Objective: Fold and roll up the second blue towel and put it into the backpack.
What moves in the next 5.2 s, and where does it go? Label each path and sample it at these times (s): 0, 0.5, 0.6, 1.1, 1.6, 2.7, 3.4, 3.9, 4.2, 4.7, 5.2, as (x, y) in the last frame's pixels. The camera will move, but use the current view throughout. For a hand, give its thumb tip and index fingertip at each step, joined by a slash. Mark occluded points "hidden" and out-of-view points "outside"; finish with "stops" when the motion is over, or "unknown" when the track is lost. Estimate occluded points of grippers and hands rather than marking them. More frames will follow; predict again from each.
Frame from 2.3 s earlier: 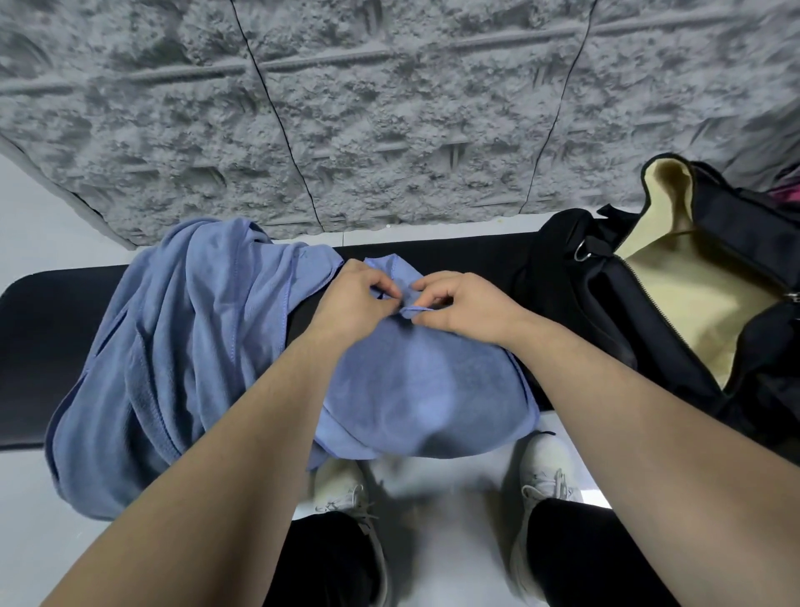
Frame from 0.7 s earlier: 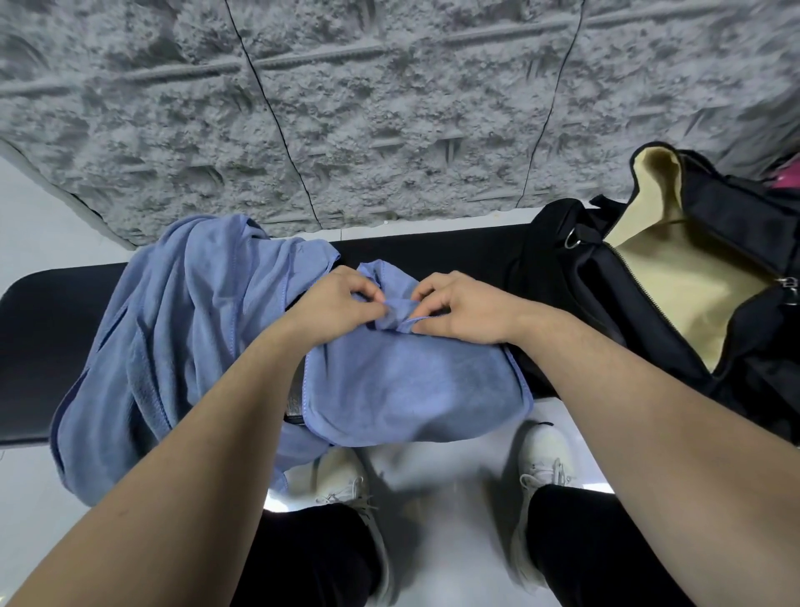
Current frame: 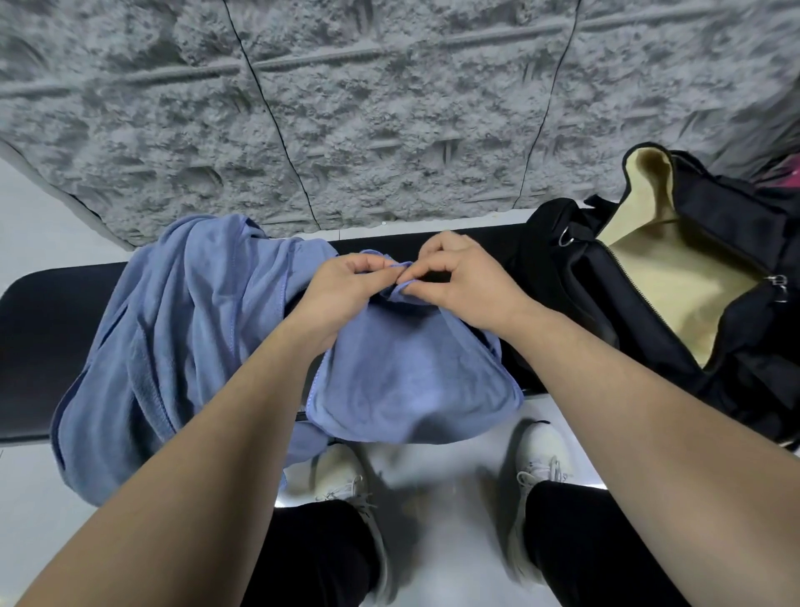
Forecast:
blue yoga fitness towel: (412, 357) (414, 359) (414, 358) (407, 354) (382, 403) (374, 300) (392, 262) (398, 347) (400, 379) (397, 353) (395, 329)
left hand: (406, 273)/(407, 277) (411, 268)/(420, 277) (409, 272)/(417, 279) (297, 265)/(324, 252) (180, 313)/(171, 259) (103, 90)/(80, 97) (228, 299)/(223, 305) (261, 436)/(255, 445) (258, 466)/(252, 474) (280, 403)/(283, 410) (289, 334)/(298, 334)
right hand: (399, 288)/(394, 278) (411, 277)/(417, 263) (410, 282)/(409, 264) (481, 248)/(488, 252) (591, 270)/(612, 291) (645, 69)/(640, 87) (583, 214)/(570, 221) (562, 393)/(554, 394) (562, 455)/(560, 467) (535, 393)/(536, 402) (476, 309)/(480, 319)

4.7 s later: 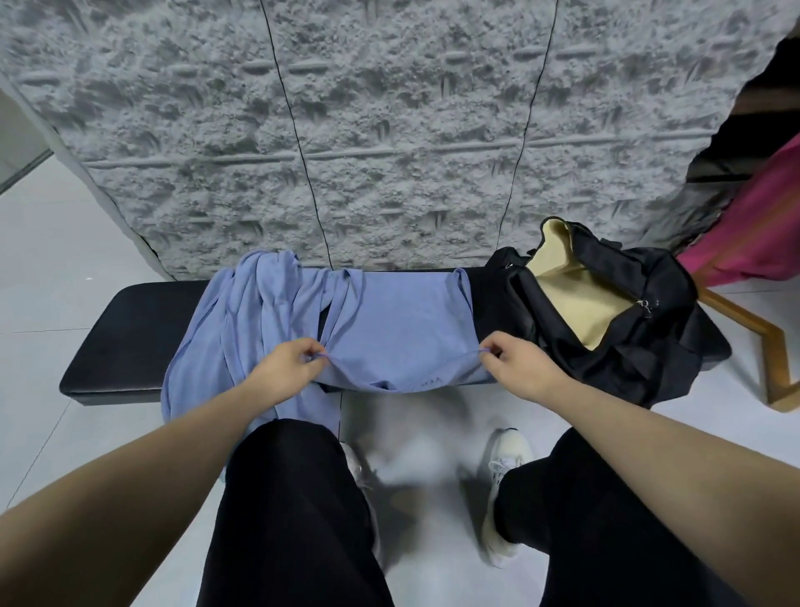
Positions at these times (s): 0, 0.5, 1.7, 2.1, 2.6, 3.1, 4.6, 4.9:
blue yoga fitness towel: (400, 328) (398, 320) (393, 323) (393, 323) (396, 318) (401, 315) (399, 294) (393, 295)
left hand: (324, 359)/(326, 363) (329, 321)/(335, 321) (330, 257)/(326, 265) (330, 264)/(325, 259) (337, 267)/(337, 260) (354, 332)/(354, 321) (343, 260)/(342, 256) (352, 269)/(353, 257)
right hand: (483, 354)/(484, 361) (450, 308)/(452, 316) (438, 279)/(445, 271) (447, 271)/(463, 265) (441, 278)/(451, 263) (430, 330)/(430, 305) (460, 268)/(450, 250) (436, 277)/(421, 261)

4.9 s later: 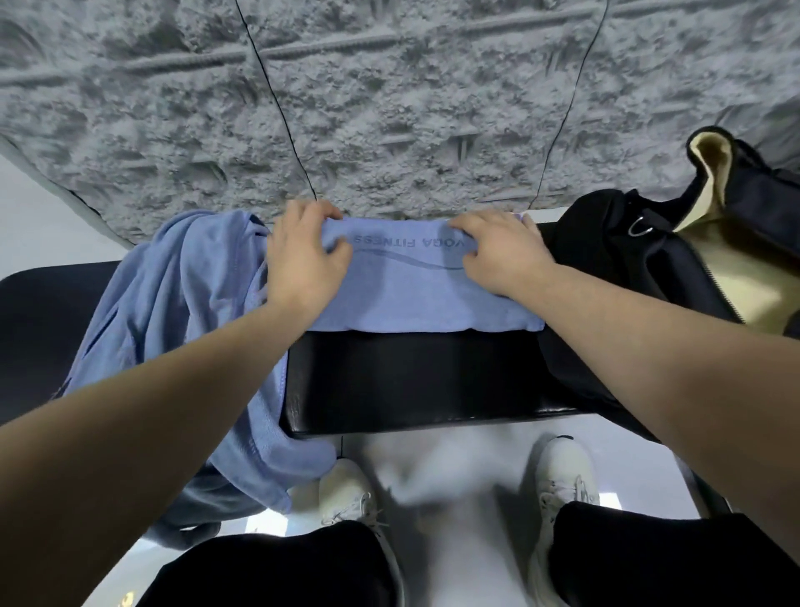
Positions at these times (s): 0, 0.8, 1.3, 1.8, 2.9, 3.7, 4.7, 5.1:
blue yoga fitness towel: (406, 278) (411, 308) (430, 318) (430, 308) (434, 330) (430, 313) stops
left hand: (337, 239)/(337, 218) (348, 263)/(336, 249) (382, 252)/(368, 209) (381, 246)/(378, 223) (411, 429)/(406, 379) (374, 370)/(382, 372) (374, 388)/(390, 390) (397, 409)/(407, 388)
right hand: (475, 246)/(449, 218) (467, 324)/(489, 297) (476, 309)/(489, 312) (478, 301)/(482, 301) (499, 411)/(480, 376) (408, 387)/(407, 378) (421, 419)/(403, 403) (446, 414)/(448, 367)

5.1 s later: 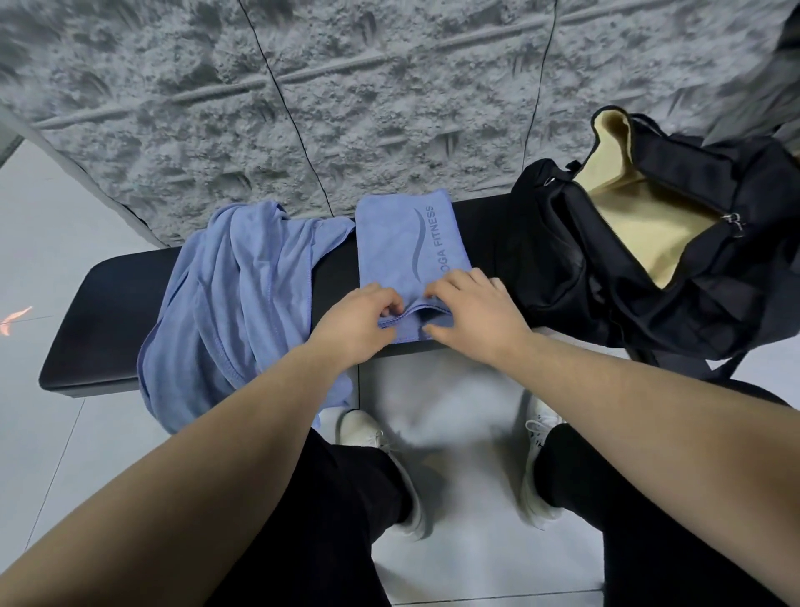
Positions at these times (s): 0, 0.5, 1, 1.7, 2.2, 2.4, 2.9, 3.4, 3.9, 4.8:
blue yoga fitness towel: (410, 260) (411, 265) (411, 268) (411, 266) (407, 265) (407, 263) (408, 262) (427, 267) stops
left hand: (392, 329)/(399, 314) (360, 334)/(395, 318) (375, 339)/(398, 317) (371, 334)/(395, 326) (366, 317)/(383, 324) (367, 315)/(378, 318) (370, 328)/(379, 316) (397, 325)/(395, 324) (391, 315)/(398, 306) (400, 319)/(405, 302)
right hand: (427, 327)/(428, 296) (465, 312)/(434, 309) (476, 341)/(458, 328) (468, 317)/(447, 313) (463, 305)/(447, 309) (470, 313)/(446, 315) (468, 314)/(443, 311) (487, 317)/(466, 325) (484, 300)/(460, 298) (474, 311)/(448, 300)

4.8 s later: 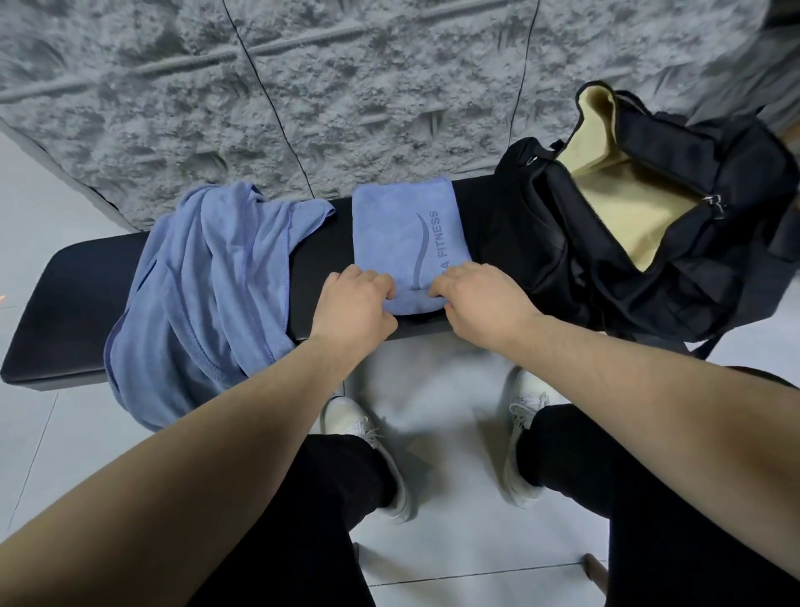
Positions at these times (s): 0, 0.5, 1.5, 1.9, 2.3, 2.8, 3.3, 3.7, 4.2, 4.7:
blue yoga fitness towel: (408, 247) (415, 254) (413, 248) (413, 245) (408, 253) (408, 248) (409, 246) (408, 248) (413, 260) (413, 266)
left hand: (380, 305)/(386, 288) (393, 305)/(393, 300) (397, 307)/(399, 287) (395, 297)/(397, 280) (406, 293)/(399, 293) (388, 281)/(397, 269) (390, 294)/(400, 269) (384, 282)/(400, 264) (383, 295)/(403, 275) (389, 291)/(404, 279)
right hand: (456, 296)/(429, 285) (461, 303)/(426, 296) (442, 292)/(436, 284) (441, 288)/(434, 270) (434, 289)/(436, 282) (441, 271)/(427, 269) (441, 258)/(425, 266) (446, 282)/(427, 265) (447, 291)/(432, 285) (440, 284)/(421, 275)

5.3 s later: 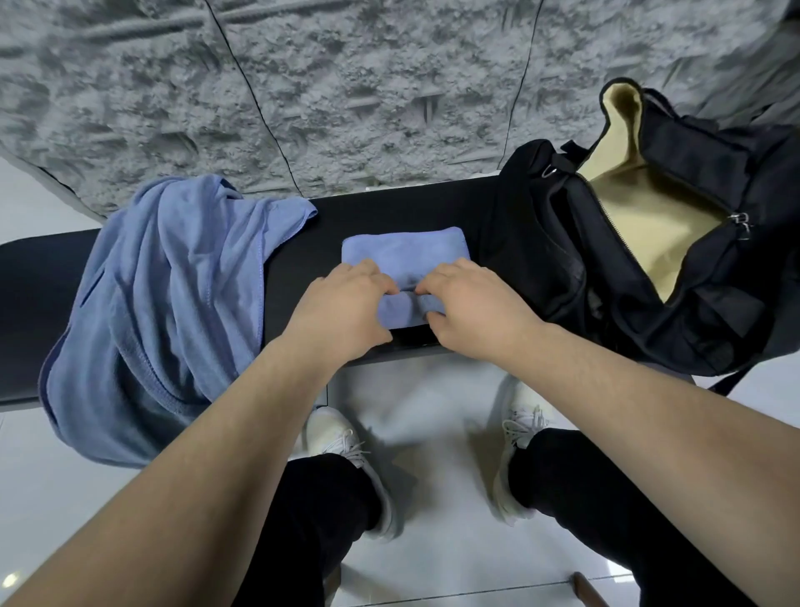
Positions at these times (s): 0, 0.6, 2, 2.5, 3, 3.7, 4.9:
blue yoga fitness towel: (406, 280) (415, 297) (413, 296) (416, 310) (414, 310) (407, 322) (393, 304)
left hand: (385, 327)/(395, 287) (394, 326)/(409, 319) (397, 320)/(407, 315) (397, 308)/(402, 317) (388, 302)/(395, 291) (398, 322)/(389, 317) (368, 287)/(365, 274)
right hand: (432, 306)/(416, 284) (438, 330)/(429, 317) (434, 329)/(421, 304) (419, 328)/(420, 304) (437, 323)/(416, 302) (423, 332)/(408, 297) (410, 327)/(418, 297)

